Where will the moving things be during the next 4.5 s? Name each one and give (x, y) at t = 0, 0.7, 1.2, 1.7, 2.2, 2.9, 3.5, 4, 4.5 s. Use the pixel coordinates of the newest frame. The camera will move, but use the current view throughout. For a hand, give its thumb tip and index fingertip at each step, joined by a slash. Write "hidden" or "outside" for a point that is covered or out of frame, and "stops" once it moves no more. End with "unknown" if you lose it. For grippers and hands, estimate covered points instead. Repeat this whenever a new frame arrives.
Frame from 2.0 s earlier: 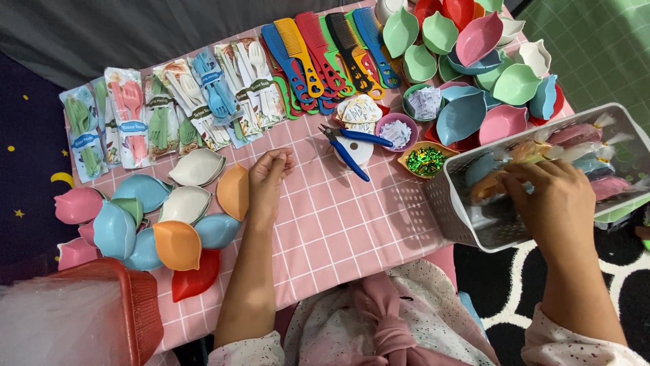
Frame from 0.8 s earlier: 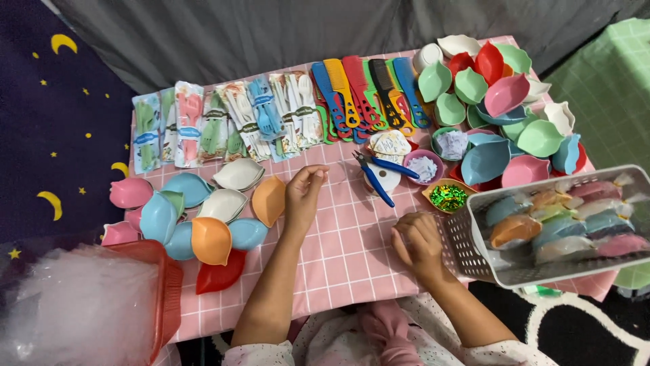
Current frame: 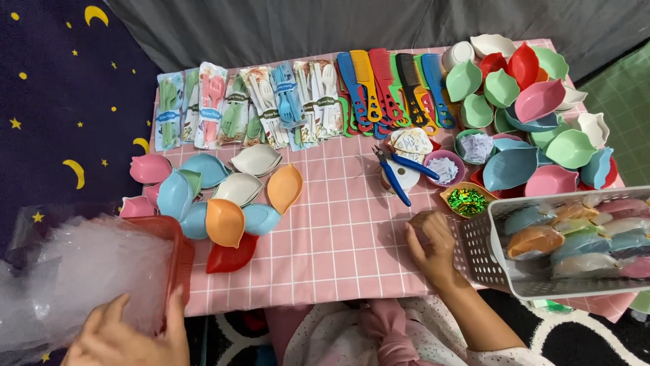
blue leaf-shaped dish: (510, 168) (510, 168) (510, 168) (510, 168) (510, 168) (520, 155) (392, 169) (369, 208) (362, 205)
clear plastic bag: hidden hidden (161, 290) (335, 241) (347, 250) (357, 249) (355, 251) (343, 250) (352, 240)
left hand: (178, 288)/(121, 298) (148, 307)/(144, 296) (146, 329)/(153, 317) (323, 230)/(327, 222) (333, 215)/(339, 215) (341, 215)/(347, 215) (363, 214)/(369, 213) (364, 209)/(358, 191) (332, 195)/(357, 201)
right hand: (407, 225)/(410, 232) (408, 226)/(408, 229) (406, 223)/(407, 230) (407, 232)/(410, 241) (523, 181)/(536, 179) (555, 132)/(548, 140) (417, 139)/(412, 134) (386, 178)/(381, 180) (378, 171)/(370, 171)

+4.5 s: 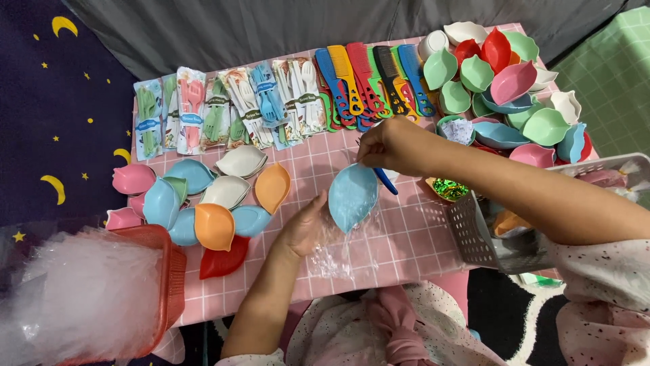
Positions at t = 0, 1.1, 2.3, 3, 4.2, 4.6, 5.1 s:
blue leaf-shaped dish: (352, 196) (334, 193) (345, 206) (347, 208) (331, 192) (323, 198) (328, 195)
clear plastic bag: (345, 232) (336, 208) (340, 218) (344, 220) (331, 192) (324, 195) (330, 193)
heart-shaped paper tag: hidden hidden (353, 165) (345, 203) (329, 194) (322, 203) (329, 205)
left hand: (322, 189)/(347, 193) (321, 153)/(344, 176) (333, 167)/(362, 172) (330, 178)/(355, 181) (316, 178)/(328, 165) (298, 172)/(311, 164) (310, 170)/(317, 164)
right hand: (365, 162)/(358, 162) (391, 141)/(394, 123) (345, 155)/(338, 154) (338, 167)/(328, 172) (338, 171)/(339, 167) (330, 170)/(326, 167) (334, 174)/(332, 170)

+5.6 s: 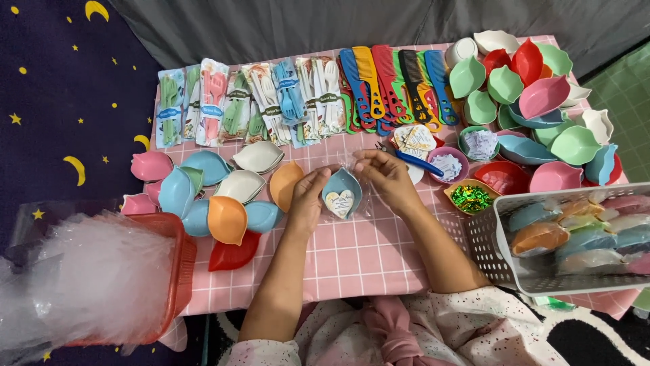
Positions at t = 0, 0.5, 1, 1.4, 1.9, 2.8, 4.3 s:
blue leaf-shaped dish: (341, 193) (340, 197) (345, 223) (346, 230) (344, 229) (350, 230) (350, 213)
clear plastic bag: (344, 192) (344, 196) (348, 216) (351, 222) (347, 222) (352, 221) (349, 206)
heart-shaped paper tag: (339, 202) (338, 209) (334, 230) (334, 236) (332, 235) (341, 237) (343, 222)
left hand: (328, 170)/(337, 164) (327, 171)/(339, 164) (350, 193)/(358, 194) (349, 203)/(358, 206) (354, 199)/(359, 193) (349, 193)/(353, 192) (340, 182)/(341, 182)
right hand: (354, 166)/(354, 156) (350, 168)/(352, 161) (361, 180)/(364, 167) (364, 195)/(358, 192) (360, 192)/(350, 197) (360, 198)/(350, 182) (347, 186)/(346, 181)

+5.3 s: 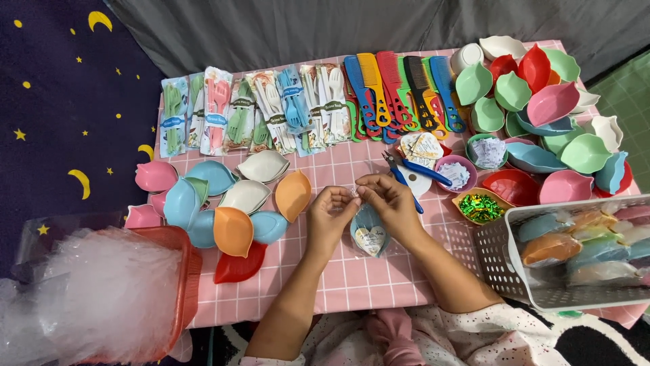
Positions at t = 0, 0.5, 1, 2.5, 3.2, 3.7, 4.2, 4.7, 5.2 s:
blue leaf-shaped dish: (369, 230) (366, 232) (356, 226) (361, 217) (358, 216) (360, 216) (359, 218) (354, 215) (356, 222)
clear plastic bag: (367, 223) (364, 225) (355, 220) (360, 213) (357, 212) (359, 212) (359, 215) (354, 211) (356, 218)
heart-shaped paper tag: (370, 239) (367, 239) (352, 230) hidden hidden hidden hidden hidden (351, 231)
left hand: (358, 201)/(350, 194) (355, 199)/(351, 193) (342, 195)/(342, 196) (349, 195)/(348, 195) (347, 193)/(346, 196) (346, 193)/(349, 193) (350, 195)/(348, 196) (339, 193)/(351, 187) (354, 194)/(357, 180)
right hand: (361, 188)/(354, 180) (360, 190)/(359, 184) (353, 196)/(352, 193) (360, 193)/(355, 189) (358, 194)/(352, 191) (357, 192)/(351, 192) (358, 195)/(357, 187) (354, 193)/(354, 189) (356, 193)/(358, 195)

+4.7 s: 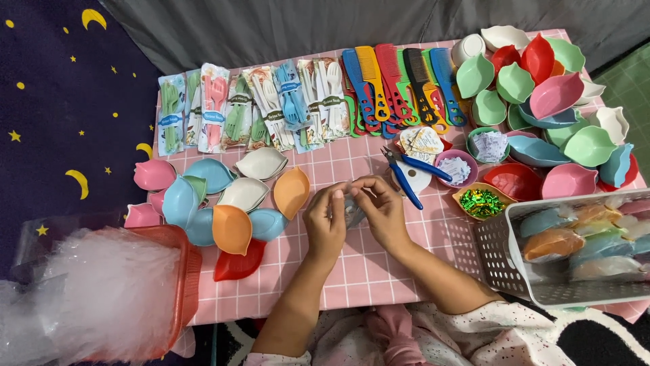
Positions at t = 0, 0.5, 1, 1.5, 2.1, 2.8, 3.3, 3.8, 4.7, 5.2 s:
blue leaf-shaped dish: (352, 212) (354, 219) (358, 224) (340, 203) (331, 198) (326, 196) (325, 202) (361, 228) (369, 234) (371, 232)
clear plastic bag: (352, 208) (354, 215) (359, 219) (339, 203) (331, 198) (326, 196) (327, 203) (361, 223) (369, 229) (370, 227)
heart-shaped paper tag: hidden (349, 229) (348, 238) (340, 214) (337, 210) (332, 208) (325, 209) (356, 234) (364, 239) (366, 236)
blue-handled cutting pliers: (409, 171) (409, 171) (409, 171) (409, 171) (409, 171) (409, 171) (409, 171) (406, 172) (433, 177) (412, 201)
left hand: (336, 191)/(348, 185) (352, 192)/(355, 177) (361, 196)/(372, 199) (319, 177)/(326, 175) (305, 175)/(312, 168) (298, 174)/(302, 168) (299, 174)/(304, 169) (362, 190)/(363, 188) (378, 198)/(380, 196) (385, 197)/(384, 197)
right hand: (352, 190)/(352, 187) (354, 191)/(356, 192) (362, 190)/(364, 188) (341, 214)/(354, 178) (332, 234)/(340, 181) (340, 229)/(342, 183) (363, 196)/(375, 176) (400, 204)/(423, 156) (420, 205)/(422, 168) (407, 225)/(397, 191)

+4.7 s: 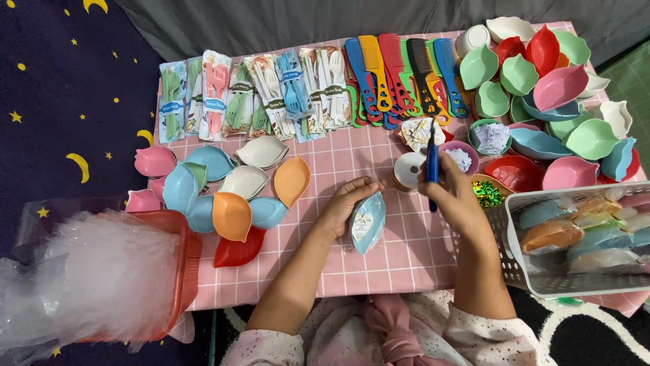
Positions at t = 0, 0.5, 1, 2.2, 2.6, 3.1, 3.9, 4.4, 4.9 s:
blue leaf-shaped dish: (368, 222) (370, 219) (368, 217) (354, 210) (347, 215) stops
clear plastic bag: (368, 217) (369, 214) (367, 213) (354, 209) (347, 213) stops
heart-shaped paper tag: (363, 226) (365, 223) (363, 221) (350, 218) (342, 220) stops
blue-handled cutting pliers: (433, 163) (412, 187) (405, 191) (397, 193) (397, 192) (394, 193) (393, 195) stops
left hand: (378, 185)/(380, 184) (384, 184)/(384, 185) (377, 181)/(379, 182) (362, 174)/(363, 175) (363, 181)/(362, 183) stops
right hand: (420, 192)/(422, 156) (406, 212)/(397, 179) (402, 217)/(388, 191) (399, 206)/(401, 214) (398, 207)/(399, 213) (396, 207)/(399, 216) (391, 207)/(394, 205) (388, 209)/(395, 214) (389, 208)/(396, 216)

